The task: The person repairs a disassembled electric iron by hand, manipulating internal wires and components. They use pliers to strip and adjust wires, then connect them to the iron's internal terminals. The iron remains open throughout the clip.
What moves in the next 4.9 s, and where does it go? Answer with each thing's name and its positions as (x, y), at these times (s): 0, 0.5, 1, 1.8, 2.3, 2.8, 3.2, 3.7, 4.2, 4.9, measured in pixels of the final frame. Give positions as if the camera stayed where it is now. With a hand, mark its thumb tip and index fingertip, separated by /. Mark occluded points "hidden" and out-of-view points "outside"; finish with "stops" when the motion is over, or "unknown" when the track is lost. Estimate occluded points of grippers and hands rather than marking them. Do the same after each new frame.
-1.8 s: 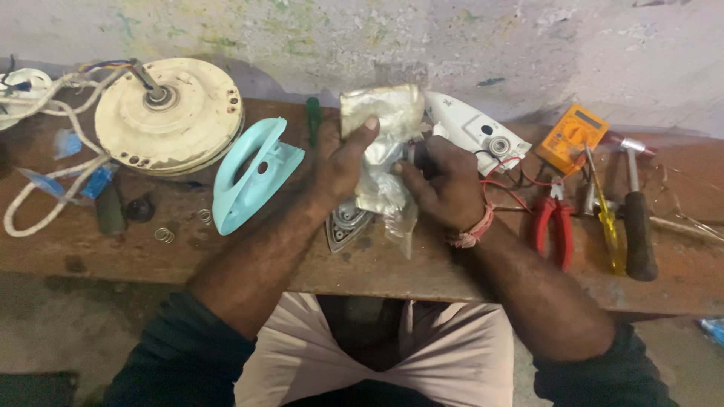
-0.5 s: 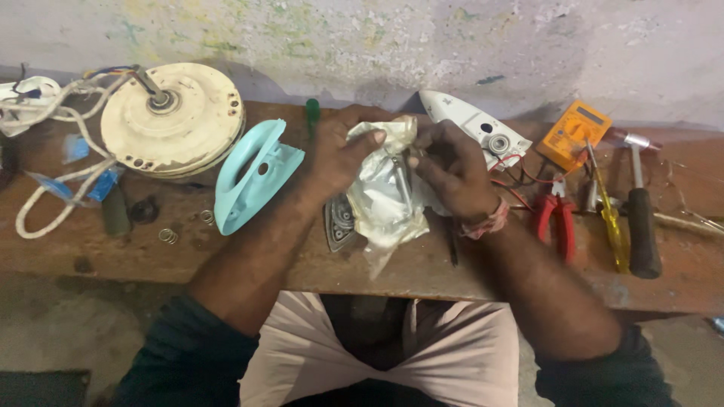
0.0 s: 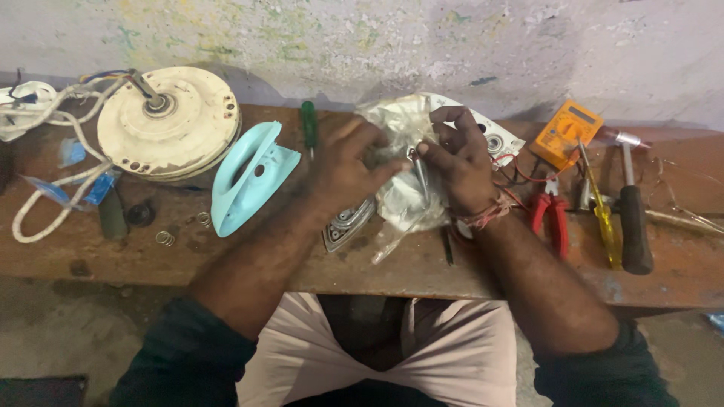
clear plastic bag: (407, 170) (405, 175) (404, 176) (390, 181) (400, 194) (387, 185) (396, 198) (408, 152) (416, 136) (415, 135)
curved metal heating element: (420, 175) (419, 181) (412, 182) (403, 181) (410, 183) (386, 172) (387, 176) (428, 142) (434, 136) (516, 90)
left hand: (408, 167)/(386, 142) (398, 166)/(389, 138) (394, 157)/(391, 155) (373, 141)/(362, 135) (392, 153)/(393, 118) (382, 141)/(367, 137) (381, 147)/(379, 124) (384, 152)/(386, 105) (395, 159)/(393, 158) (392, 152)/(390, 161)
right hand: (424, 147)/(436, 116) (419, 155)/(421, 123) (411, 157)/(413, 128) (412, 157)/(415, 134) (411, 153)/(406, 142) (389, 177)/(404, 158) (398, 180)/(397, 160) (454, 122)/(462, 117) (458, 118)/(453, 119) (582, 82)/(563, 89)

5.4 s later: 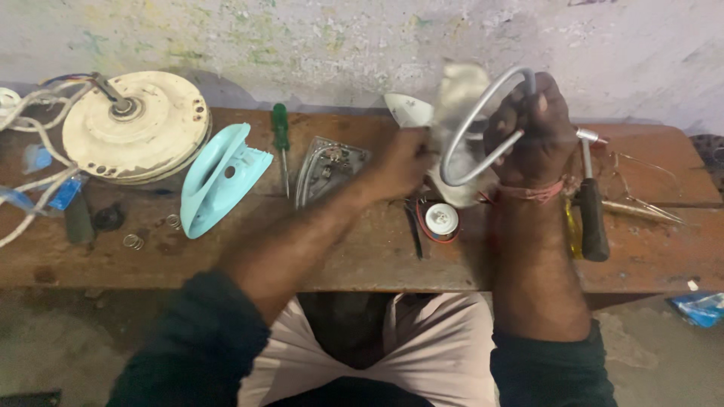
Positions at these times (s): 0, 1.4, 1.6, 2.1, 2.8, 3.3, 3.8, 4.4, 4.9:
clear plastic bag: (464, 130) (481, 176) stops
curved metal heating element: (484, 127) (341, 174) (335, 177) (332, 175) (326, 169) (333, 162) (337, 181) (336, 175) (358, 191)
left hand: (439, 153)/(438, 148) (328, 165)/(328, 163) (323, 171)/(322, 163) (318, 167)/(308, 156) (323, 152)/(327, 151) (321, 153)/(328, 158) (320, 174)/(316, 170) (321, 161)/(325, 152) (342, 180)/(347, 175)
right hand: (547, 101)/(526, 102) (380, 163)/(371, 143) (366, 173)/(359, 140) (363, 175)/(352, 143) (364, 152)/(364, 119) (370, 149)/(371, 132) (362, 158)/(360, 154) (362, 160)/(362, 132) (356, 162)/(353, 145)

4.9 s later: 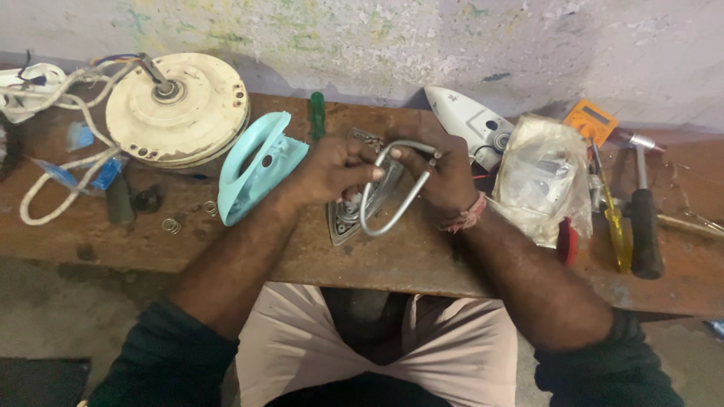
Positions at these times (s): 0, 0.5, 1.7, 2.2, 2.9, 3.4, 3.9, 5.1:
curved metal heating element: (394, 184) (371, 172) (367, 169) (367, 168) (367, 171) (366, 171) (366, 171) (368, 178)
left hand: (378, 172)/(382, 167) (354, 162)/(352, 152) (352, 152)/(349, 143) (351, 149)/(350, 142) (355, 161)/(351, 144) (352, 154)/(343, 149) (352, 157)/(344, 147) (356, 160)/(347, 146)
right hand: (395, 154)/(392, 136) (404, 155)/(402, 141) (393, 155)/(395, 136) (393, 151)/(394, 139) (401, 162)/(396, 143) (396, 167)/(394, 141) (391, 173)/(395, 135) (392, 214)/(377, 201)

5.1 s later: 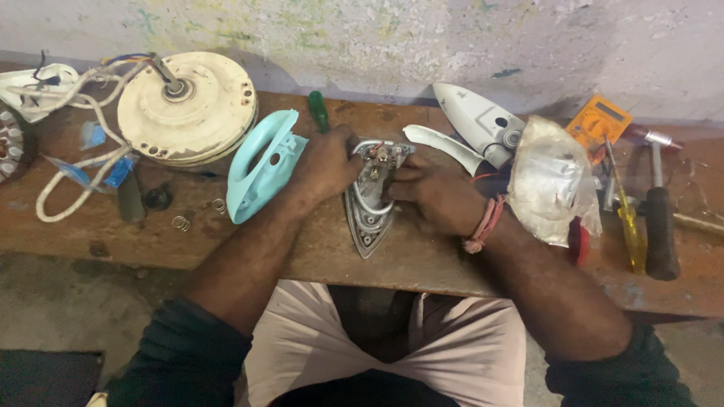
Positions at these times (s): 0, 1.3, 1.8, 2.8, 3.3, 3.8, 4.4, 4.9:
curved metal heating element: (373, 176) (371, 157) (371, 152) (370, 147) (361, 161) (358, 162) (358, 163) (366, 168)
left hand: (360, 158)/(352, 144) (359, 114)/(370, 135) (348, 108)/(362, 128) (326, 99)/(356, 126) (341, 119)/(351, 141) (351, 111)/(347, 142) (340, 108)/(342, 138) (351, 110)/(354, 140)
right hand: (397, 213)/(382, 199) (381, 219)/(375, 204) (371, 215)/(374, 203) (383, 222)/(372, 201) (389, 231)/(370, 212) (381, 228)/(374, 203) (366, 228)/(375, 210) (358, 239)/(369, 225)

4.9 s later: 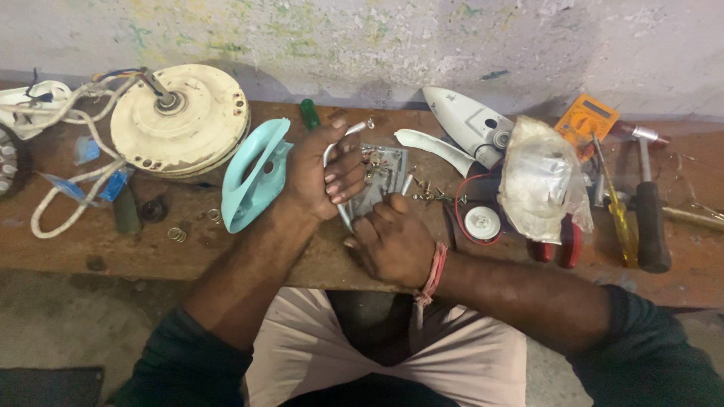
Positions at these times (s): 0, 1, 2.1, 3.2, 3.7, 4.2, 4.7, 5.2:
curved metal heating element: (353, 175) (363, 189) (358, 192) (369, 199) stops
left hand: (336, 121)/(340, 149) (360, 132)/(359, 160) (356, 149)/(355, 144) (352, 160)/(357, 156) (354, 164)/(355, 153) (358, 176)/(360, 153) (359, 175)/(354, 161) (358, 176)/(361, 157)
right hand: (348, 245)/(359, 231) (342, 258)/(359, 243) (362, 242)/(365, 233) (419, 195)/(417, 184) (417, 201)/(403, 191) (417, 203)/(412, 197) (417, 203)/(411, 197) (414, 210)/(411, 200)

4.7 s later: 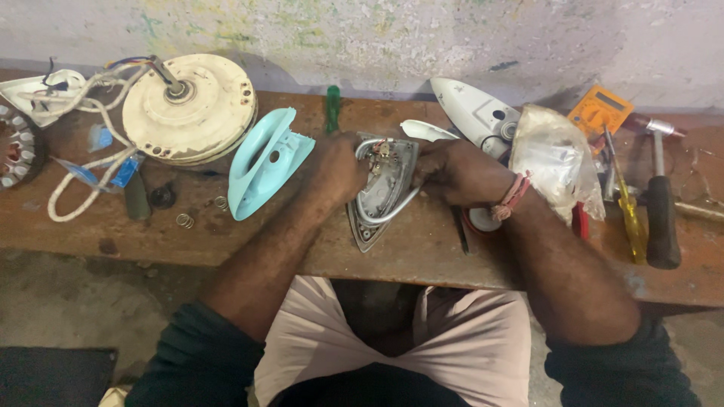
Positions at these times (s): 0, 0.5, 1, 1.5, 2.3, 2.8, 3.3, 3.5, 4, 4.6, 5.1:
curved metal heating element: (380, 185) (379, 185) (377, 187) (378, 190) (364, 158) (429, 153) (448, 144) (447, 139) (440, 141) (460, 187) (454, 189)
left hand: (366, 162)/(361, 148) (365, 164)/(368, 144) (362, 165)/(366, 144) (365, 167)/(373, 143) (355, 131)/(358, 118) (397, 198)/(371, 144) (361, 225)/(371, 153) (357, 224)/(385, 156) (381, 227)/(399, 179) (382, 229)/(396, 167) (380, 228)/(393, 169)
right hand: (424, 192)/(418, 185) (421, 198)/(418, 188) (408, 152)/(391, 134) (402, 151)/(388, 136) (411, 124)/(401, 113) (474, 91)/(464, 91) (493, 85)/(481, 87) (490, 85)/(481, 89) (484, 89)/(473, 95) (457, 130)/(457, 137) (455, 142)/(457, 136)

